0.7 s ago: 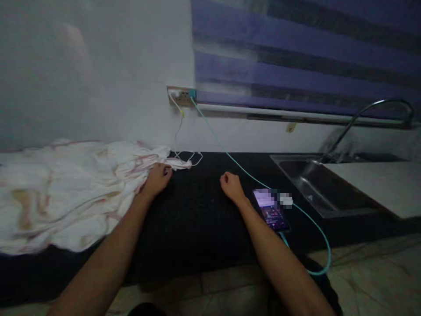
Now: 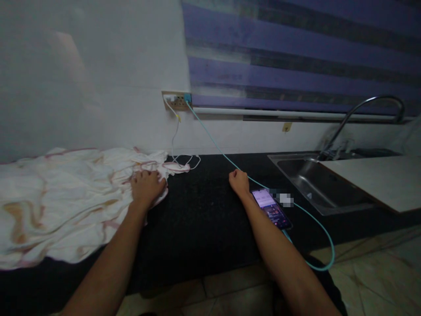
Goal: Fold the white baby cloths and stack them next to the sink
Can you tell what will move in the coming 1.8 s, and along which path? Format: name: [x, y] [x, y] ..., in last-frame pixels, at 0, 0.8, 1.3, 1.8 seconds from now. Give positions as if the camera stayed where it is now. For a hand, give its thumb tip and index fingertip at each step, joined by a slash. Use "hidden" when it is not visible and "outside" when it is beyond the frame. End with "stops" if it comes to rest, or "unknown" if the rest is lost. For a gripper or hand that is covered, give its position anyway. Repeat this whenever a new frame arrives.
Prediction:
white pants with pink trim: [174, 168] [173, 170] [178, 175] [183, 182]
pile of white pink-trimmed cloths: [76, 202] [76, 202] [76, 202] [56, 204]
left hand: [163, 179]/[156, 177] [181, 175]/[178, 175] [221, 192]/[227, 189] [124, 172]/[98, 168]

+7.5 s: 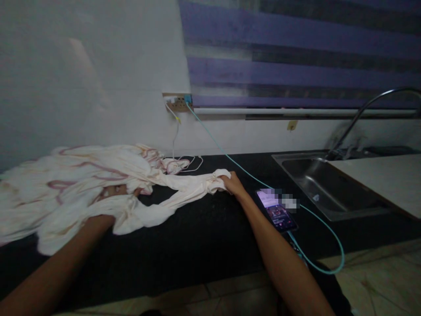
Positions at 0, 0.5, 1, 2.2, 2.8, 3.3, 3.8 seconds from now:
white pants with pink trim: hidden [146, 221] [173, 204] [180, 225] [189, 223] [174, 220] [182, 216]

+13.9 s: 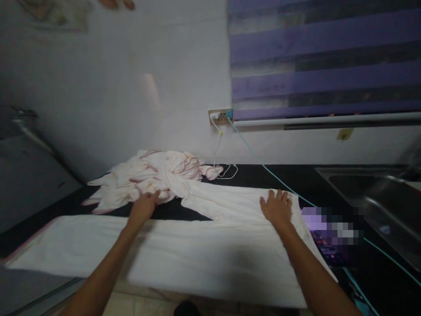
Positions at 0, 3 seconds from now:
left hand: [156, 190]/[160, 198] [133, 179]/[144, 170]

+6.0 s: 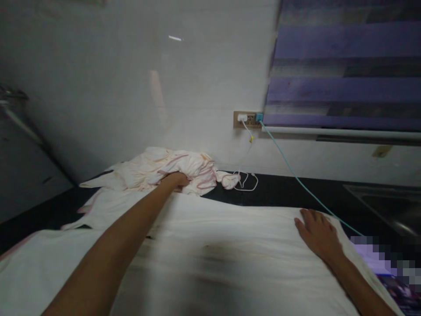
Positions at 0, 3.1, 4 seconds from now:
white pants with pink trim: [191, 255] [208, 257] [222, 269]
left hand: [197, 177]/[187, 177] [193, 201]/[191, 193] outside
right hand: [299, 220]/[302, 213] [298, 217]/[303, 208] [332, 218]/[320, 211]

